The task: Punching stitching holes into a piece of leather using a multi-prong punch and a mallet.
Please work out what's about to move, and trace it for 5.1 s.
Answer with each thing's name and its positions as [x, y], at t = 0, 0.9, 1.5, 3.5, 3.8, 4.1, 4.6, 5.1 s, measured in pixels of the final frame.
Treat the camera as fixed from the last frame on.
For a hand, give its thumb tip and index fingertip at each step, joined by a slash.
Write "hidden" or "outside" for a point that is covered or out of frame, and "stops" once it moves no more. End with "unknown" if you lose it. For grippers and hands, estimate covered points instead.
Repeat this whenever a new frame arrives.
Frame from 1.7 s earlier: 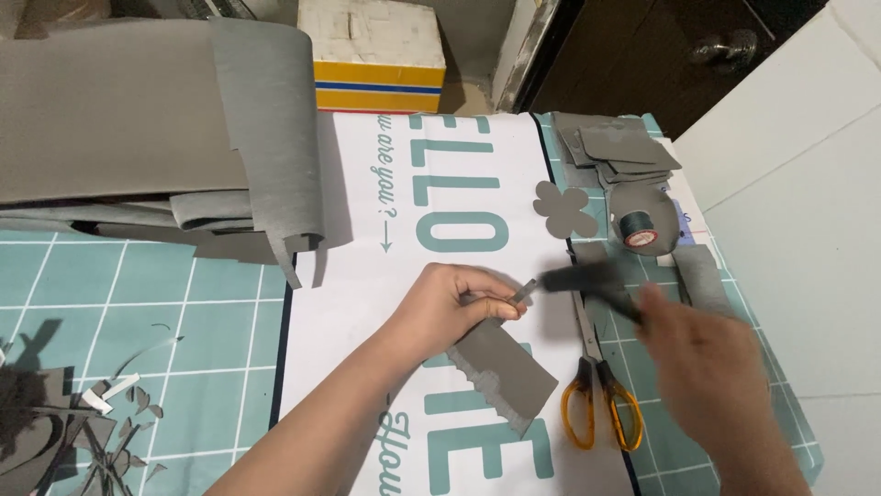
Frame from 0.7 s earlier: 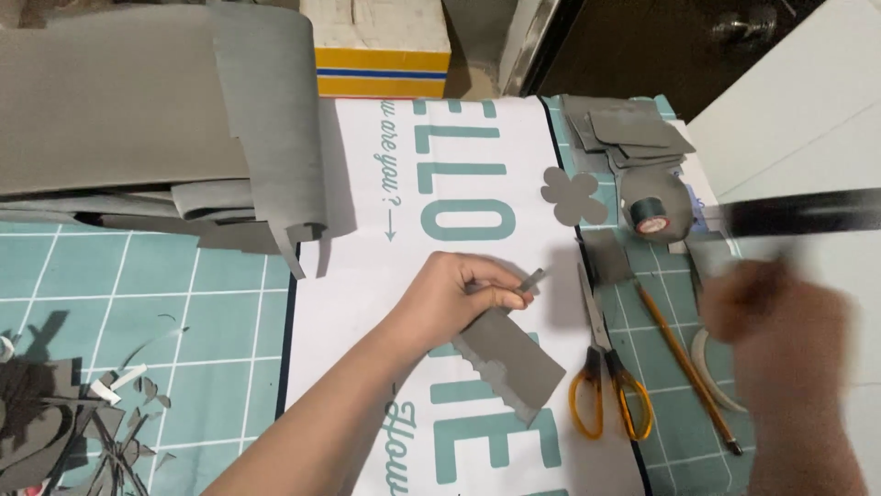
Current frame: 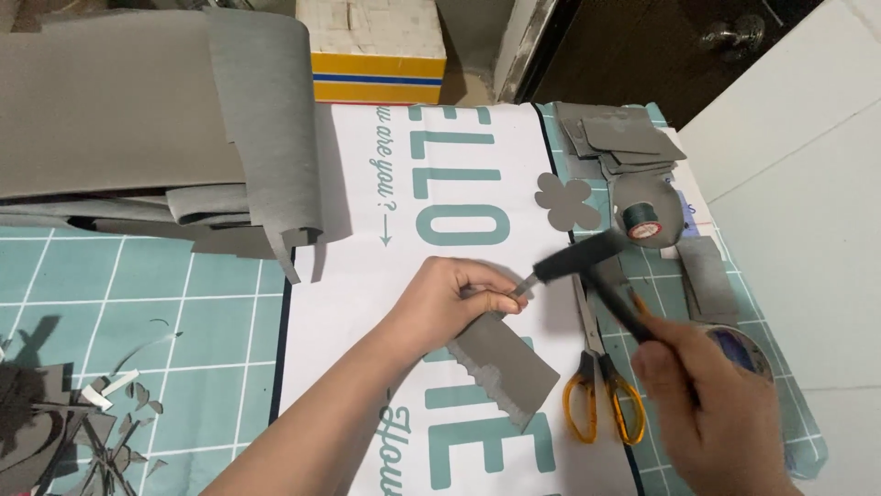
black mallet: [608, 295] [661, 297] [675, 310] [593, 306] [600, 298] [629, 300] [608, 298] [593, 300]
right hand: [658, 347]/[636, 310] [690, 357]/[674, 352] [672, 380]/[668, 348] [639, 367]/[629, 335] [656, 360]/[647, 351] [673, 367]/[650, 368] [664, 356]/[653, 338] [663, 371]/[663, 335]

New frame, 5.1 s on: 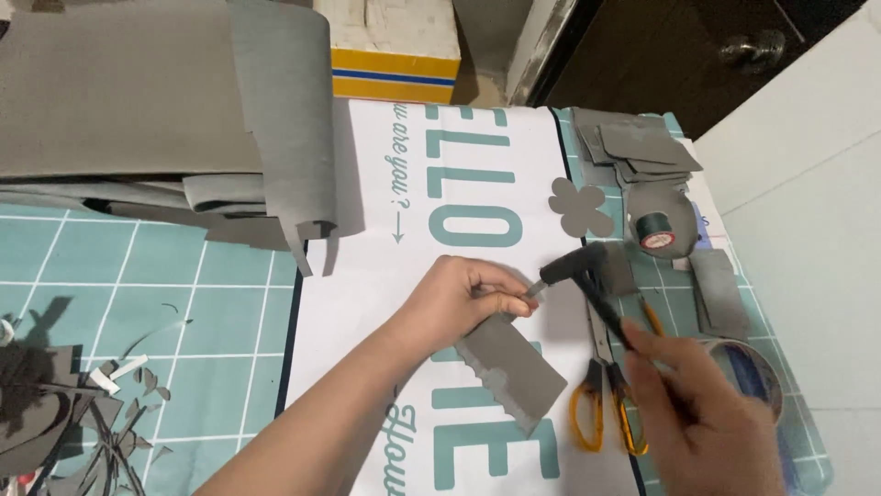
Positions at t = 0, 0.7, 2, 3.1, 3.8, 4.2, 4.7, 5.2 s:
black mallet: [603, 306] [659, 277] [744, 278] [695, 287] [703, 210] [687, 219] [696, 219] [647, 220]
metal multi-prong punch: [531, 292] [531, 291] [584, 289] [584, 304] [588, 271] [590, 275] [588, 277] [557, 287]
gray leather piece with jagged edge: [512, 368] [508, 364] [526, 321] [533, 331] [518, 332] [519, 332] [507, 344] [503, 347]
left hand: [529, 309]/[532, 305] [531, 311]/[534, 306] [511, 262]/[533, 290] [524, 277]/[532, 303] [523, 290]/[531, 290] [524, 295]/[529, 292] [500, 306]/[492, 291] [494, 323]/[490, 293]
right hand: [672, 381]/[674, 344] [673, 347]/[659, 332] [605, 292]/[659, 320] [581, 297]/[625, 330] [600, 256]/[642, 259] [603, 259]/[640, 264] [605, 261]/[643, 262] [571, 269]/[604, 266]

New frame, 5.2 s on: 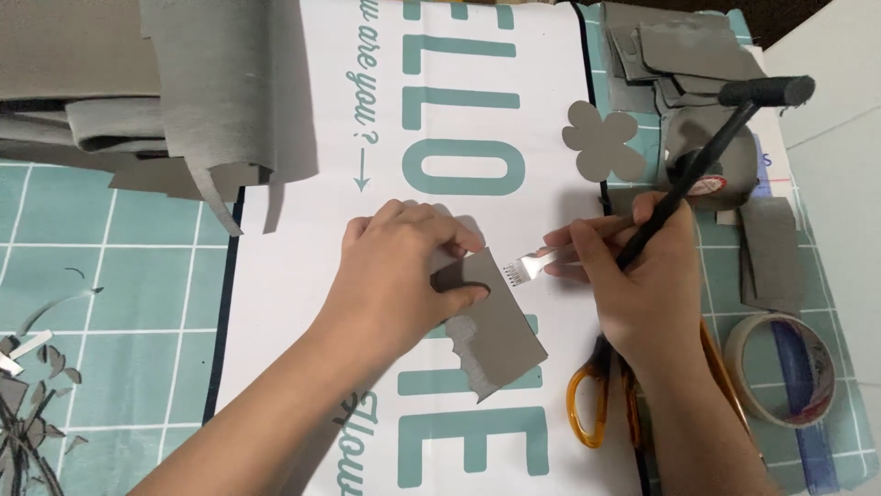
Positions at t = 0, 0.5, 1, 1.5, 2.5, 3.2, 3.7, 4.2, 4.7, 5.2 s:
black mallet: [702, 163] [671, 164] [661, 162] [671, 160] [680, 149] [600, 172] [815, 209] [707, 286] [682, 338] [643, 304]
metal multi-prong punch: [564, 252] [555, 250] [553, 249] [554, 251] [555, 251] [534, 270] [521, 272] [494, 257] [522, 264] [524, 267]
gray leather piece with jagged edge: [491, 325] [489, 322] [490, 321] [490, 321] [489, 320] [498, 340] [499, 341] [470, 320] [477, 321] [469, 324]
left hand: [481, 295]/[477, 257] [480, 295]/[478, 258] [480, 296]/[480, 257] [481, 294]/[479, 258] [481, 295]/[480, 261] [535, 288]/[531, 265] [526, 290]/[527, 283] [514, 286]/[505, 291] [526, 292]/[525, 272] [521, 290]/[522, 279]
right hand: [585, 230]/[632, 227] [571, 228]/[613, 224] [567, 228]/[611, 224] [564, 236]/[617, 228] [546, 248]/[610, 236] [523, 261]/[575, 245] [640, 303]/[706, 312] [608, 364]/[622, 360] [694, 412]/[692, 373] [692, 391]/[675, 308]

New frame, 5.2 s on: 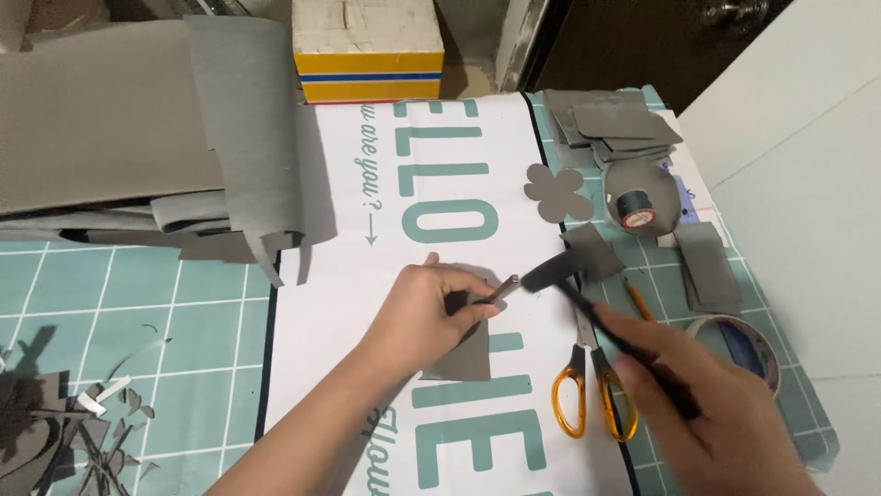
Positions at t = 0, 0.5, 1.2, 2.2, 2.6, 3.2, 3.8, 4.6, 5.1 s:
black mallet: [589, 310] [583, 292] [575, 296] [570, 305] [688, 266] [565, 292] [767, 253] [786, 248] [799, 254]
right hand: [632, 370]/[613, 311] [632, 343]/[611, 316] [640, 340]/[636, 290] [610, 361]/[584, 311] [662, 353]/[646, 294] [608, 347]/[584, 301] [682, 339]/[681, 323] [686, 337]/[659, 361] [706, 332]/[656, 340]

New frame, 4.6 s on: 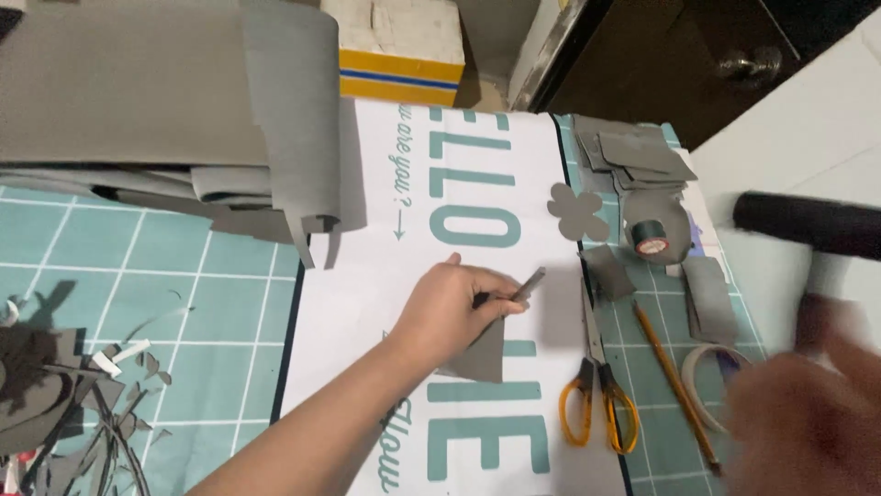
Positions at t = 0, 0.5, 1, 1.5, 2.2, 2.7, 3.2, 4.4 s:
black mallet: [822, 289] [831, 296] [794, 309] [627, 293] [590, 305] [638, 308] [606, 316] [609, 301]
right hand: [719, 361]/[689, 381] [736, 358]/[686, 362] [742, 345]/[762, 345] [671, 360]/[661, 310] [639, 363]/[619, 321] [686, 338]/[649, 338] [632, 365]/[622, 299] [677, 358]/[671, 341]

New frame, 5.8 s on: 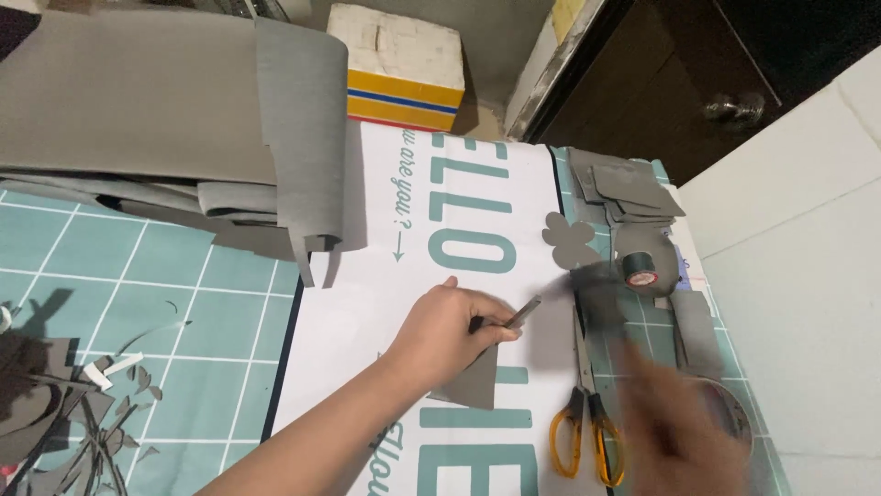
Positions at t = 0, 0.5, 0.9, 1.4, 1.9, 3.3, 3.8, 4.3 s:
black mallet: [610, 325] [697, 332] [580, 329] [824, 372] [677, 320] [579, 335] [603, 260] [644, 304]
metal multi-prong punch: [519, 317] [518, 316] [517, 316] [518, 312] [519, 316] [516, 317] [520, 315] [545, 340]
left hand: [516, 330]/[515, 334] [516, 331]/[518, 330] [518, 330]/[517, 331] [518, 332]/[520, 327] [516, 331]/[519, 329] [515, 334]/[519, 329] [509, 336]/[514, 325] [475, 287]/[471, 276]
right hand: [652, 408]/[659, 376] [670, 402]/[671, 364] [643, 388]/[654, 360] [684, 446]/[682, 451] [700, 398]/[680, 388] [650, 394]/[659, 403] [513, 325]/[555, 299] [537, 339]/[587, 347]

